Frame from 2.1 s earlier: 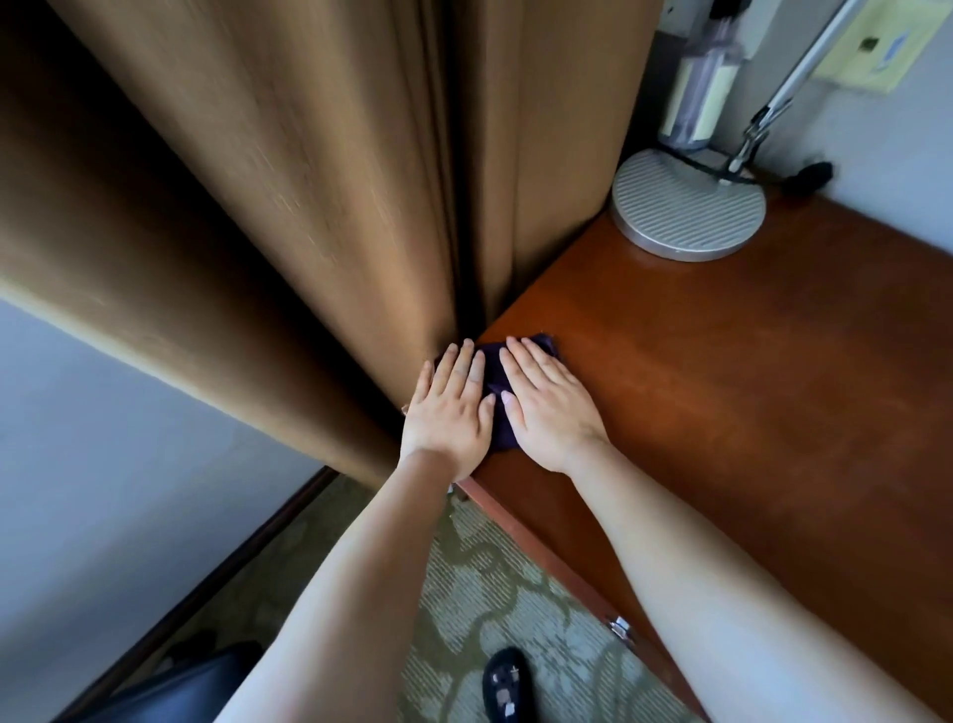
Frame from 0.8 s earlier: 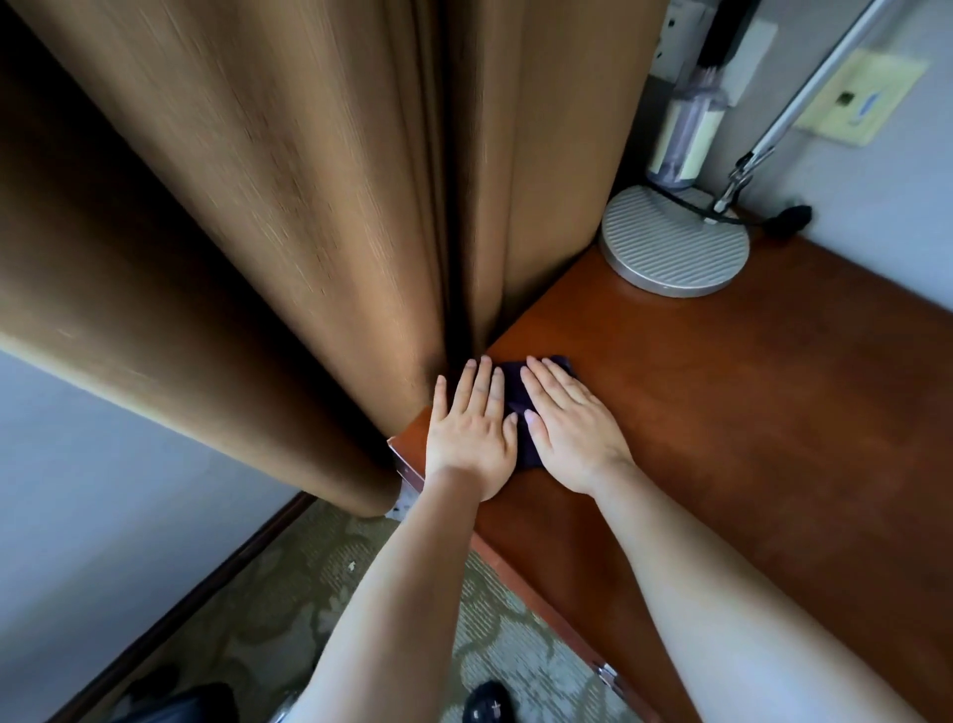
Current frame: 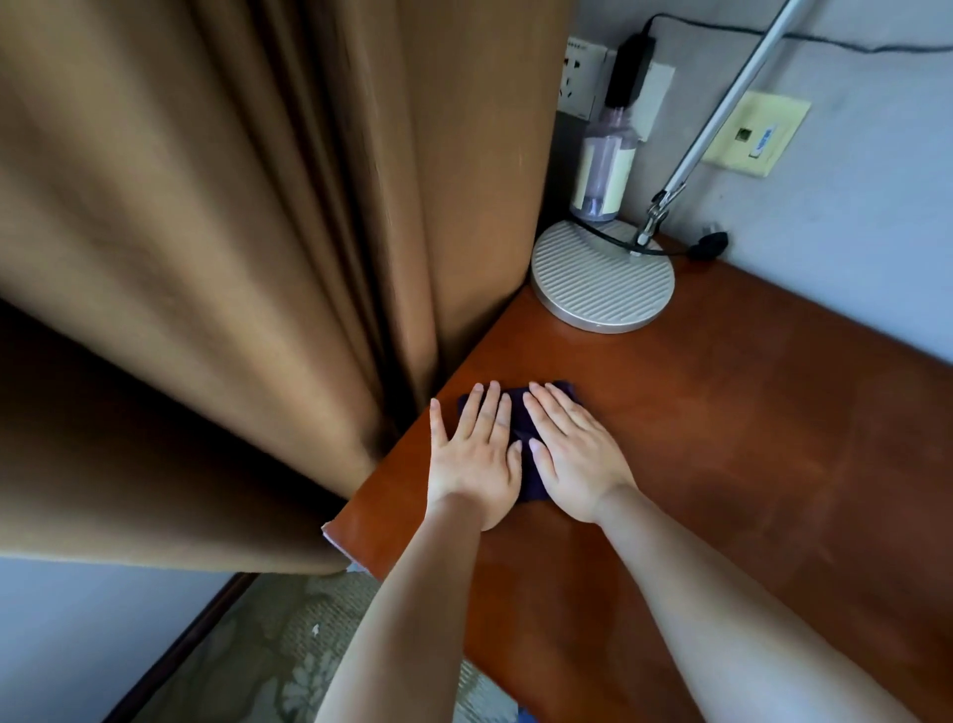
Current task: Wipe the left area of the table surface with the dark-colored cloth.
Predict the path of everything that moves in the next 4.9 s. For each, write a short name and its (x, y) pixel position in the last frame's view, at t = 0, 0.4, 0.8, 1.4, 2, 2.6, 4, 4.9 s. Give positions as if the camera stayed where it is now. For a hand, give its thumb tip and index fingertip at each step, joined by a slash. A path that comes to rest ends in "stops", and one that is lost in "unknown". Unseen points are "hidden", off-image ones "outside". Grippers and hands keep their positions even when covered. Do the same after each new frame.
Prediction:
dark purple folded cloth: (520, 441) (527, 371) (551, 399) (602, 477) (622, 395) (671, 528) (720, 519) (728, 567)
left hand: (521, 434)/(506, 384) (525, 365)/(511, 324) (547, 390)/(533, 348) (606, 466)/(594, 414) (623, 387)/(607, 347) (674, 521)/(662, 461) (713, 514)/(706, 458) (691, 584)/(678, 551)
right hand: (532, 434)/(530, 397) (539, 363)/(530, 325) (567, 394)/(561, 350) (623, 463)/(619, 440) (645, 391)/(638, 350) (695, 522)/(690, 493) (748, 525)/(745, 468) (759, 609)/(741, 563)

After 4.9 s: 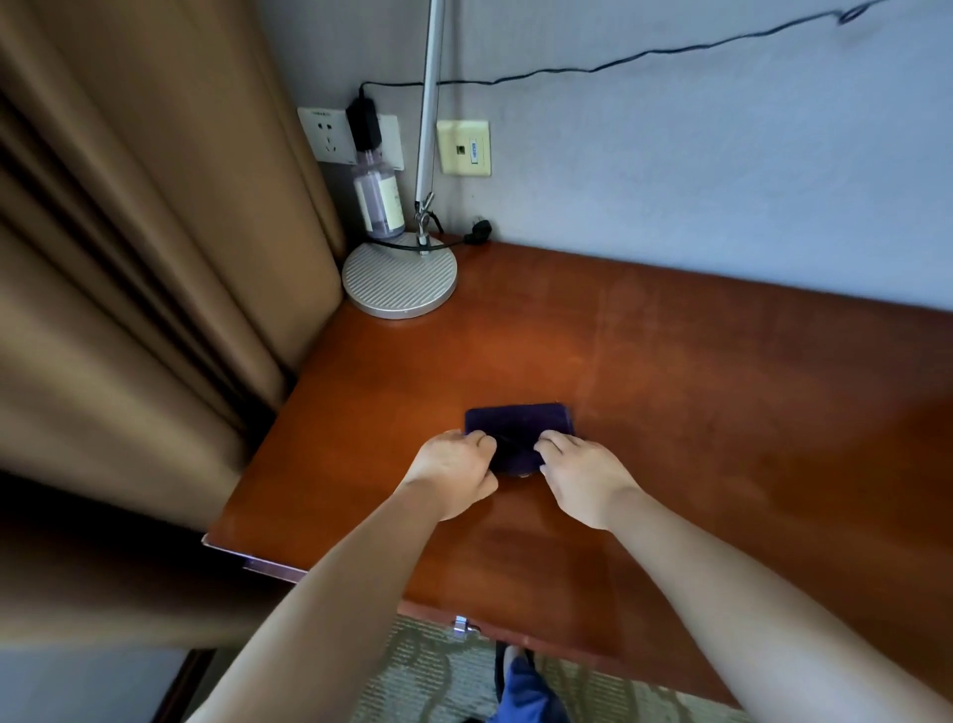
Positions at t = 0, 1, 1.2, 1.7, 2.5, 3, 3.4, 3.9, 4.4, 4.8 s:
dark purple folded cloth: (518, 440) (518, 436) (520, 400) (522, 346) (523, 444) (526, 438) (526, 441) (513, 456) (521, 384) (525, 379)
left hand: (493, 459)/(488, 445) (508, 413)/(498, 377) (511, 380)/(501, 348) (513, 328)/(507, 296) (511, 436)/(504, 396) (478, 473)/(488, 444) (503, 456)/(495, 446) (490, 432)/(481, 403) (510, 368)/(494, 340) (513, 365)/(498, 336)
right hand: (541, 458)/(531, 436) (528, 425)/(529, 400) (530, 386)/(527, 360) (527, 331)/(529, 307) (530, 433)/(534, 400) (538, 464)/(532, 436) (541, 457)/(532, 442) (519, 448)/(522, 424) (529, 367)/(532, 343) (533, 361)/(536, 335)

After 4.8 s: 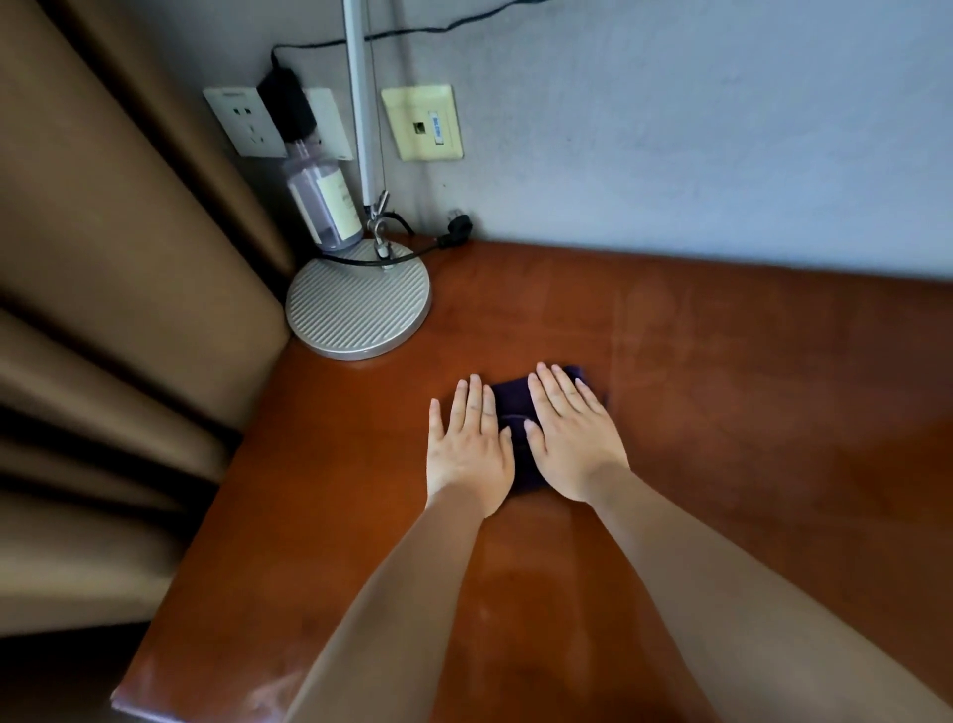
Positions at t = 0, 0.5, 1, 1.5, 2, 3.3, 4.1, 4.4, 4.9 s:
dark purple folded cloth: (521, 434) (554, 456) (579, 314) (574, 336) (543, 386) (501, 334) (496, 282) (499, 331) (514, 355)
left hand: (505, 418)/(484, 376) (543, 434)/(526, 384) (568, 297)/(552, 266) (563, 321)/(546, 289) (533, 367)/(510, 327) (490, 319)/(472, 290) (480, 273)/(464, 244) (484, 318)/(465, 287) (501, 339)/(486, 304)
right hand: (529, 416)/(533, 369) (569, 442)/(573, 391) (586, 296)/(594, 262) (582, 317)/(593, 283) (555, 369)/(551, 327) (503, 312)/(507, 278) (496, 263)/(497, 235) (500, 310)/(502, 275) (518, 336)/(519, 297)

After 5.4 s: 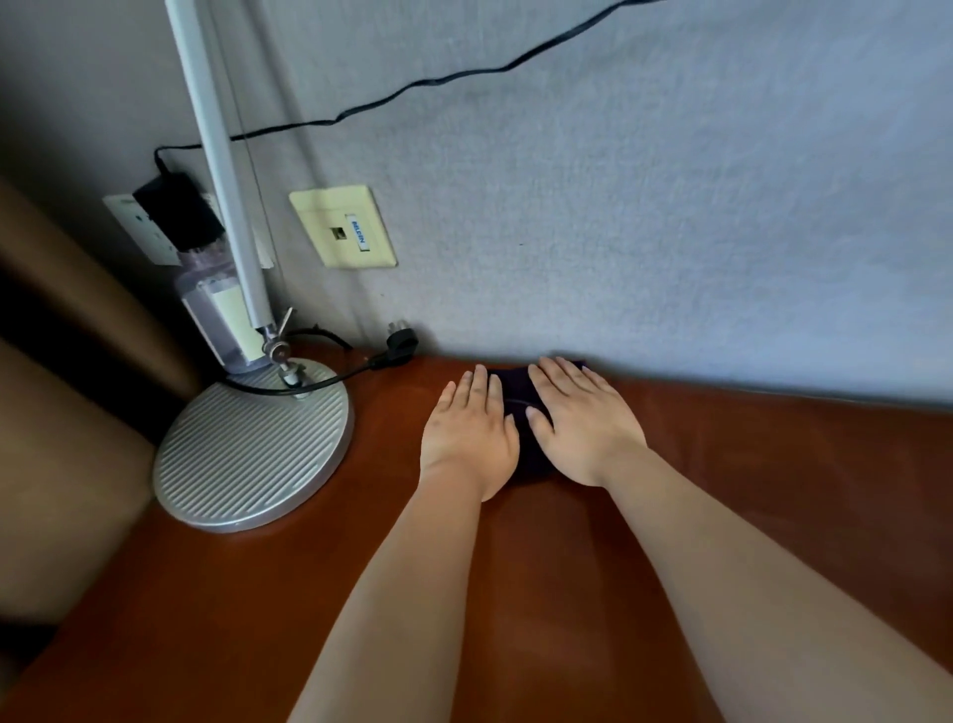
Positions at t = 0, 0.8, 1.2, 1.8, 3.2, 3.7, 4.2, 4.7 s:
dark purple folded cloth: (523, 423) (589, 542) (613, 430) (628, 507) (623, 645) outside outside outside
left hand: (509, 406)/(491, 364) (569, 523)/(553, 456) (596, 414)/(580, 368) (612, 489)/(595, 429) (603, 629)/(587, 541) outside outside outside
right hand: (528, 401)/(533, 357) (595, 519)/(607, 452) (618, 409)/(625, 364) (638, 484)/(649, 426) (631, 627)/(644, 542) outside outside outside

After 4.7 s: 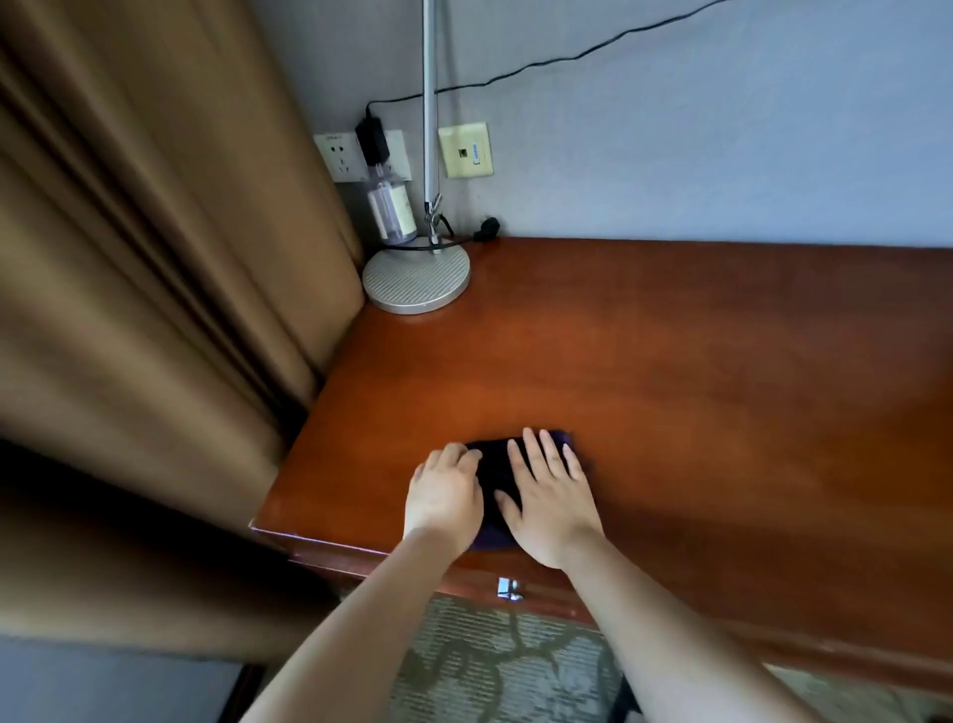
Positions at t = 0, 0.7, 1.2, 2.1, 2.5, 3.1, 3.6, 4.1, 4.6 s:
dark purple folded cloth: (509, 489) (623, 499) (657, 457) (562, 437) (594, 485) (725, 465) (721, 356) (753, 400) (734, 377)
left hand: (471, 465)/(475, 437) (619, 485)/(596, 435) (656, 437)/(636, 395) (523, 432)/(515, 415) (576, 477)/(567, 438) (735, 455)/(702, 409) (712, 350)/(694, 318) (741, 396)/(720, 358) (728, 365)/(707, 331)
right hand: (503, 484)/(510, 430) (628, 480)/(628, 473) (661, 447)/(662, 433) (561, 435)/(565, 416) (592, 486)/(597, 458) (731, 448)/(721, 438) (738, 340)/(713, 317) (772, 388)/(742, 357) (748, 369)/(729, 358)

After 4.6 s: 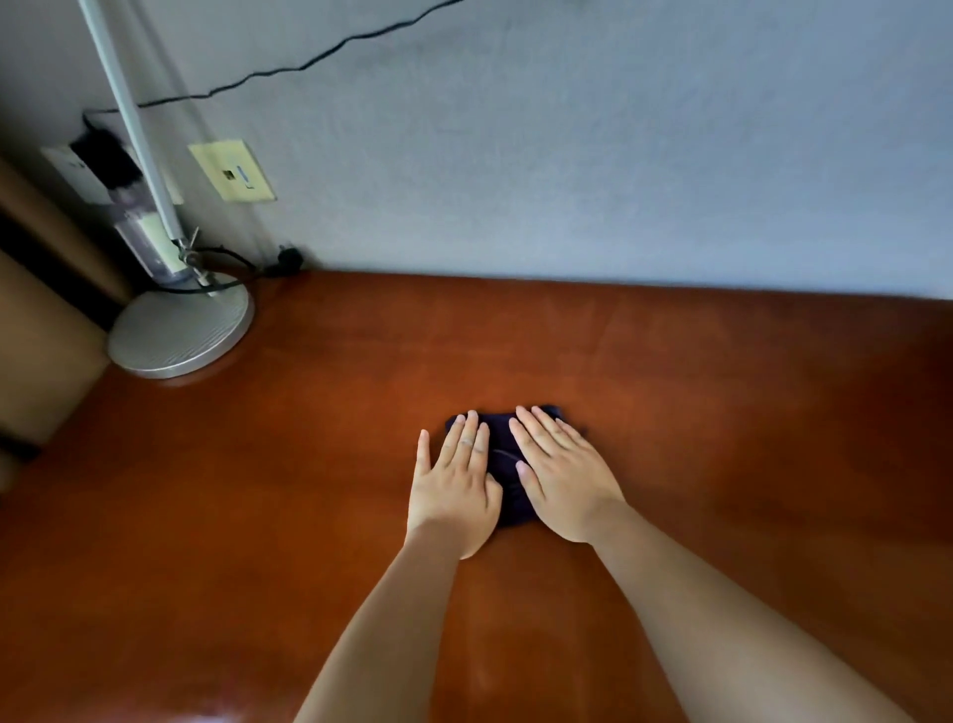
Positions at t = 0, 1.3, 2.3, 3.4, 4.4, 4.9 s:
dark purple folded cloth: (508, 467) (523, 361) (575, 402) (662, 310) (615, 440) (607, 480)
left hand: (492, 458)/(481, 410) (510, 356)/(502, 321) (561, 397)/(555, 355) (653, 301)/(645, 270) (600, 433)/(595, 387) (589, 476)/(584, 425)
right hand: (521, 459)/(521, 434) (528, 344)/(527, 315) (589, 394)/(585, 359) (671, 296)/(676, 273) (627, 434)/(630, 392) (613, 475)/(623, 425)

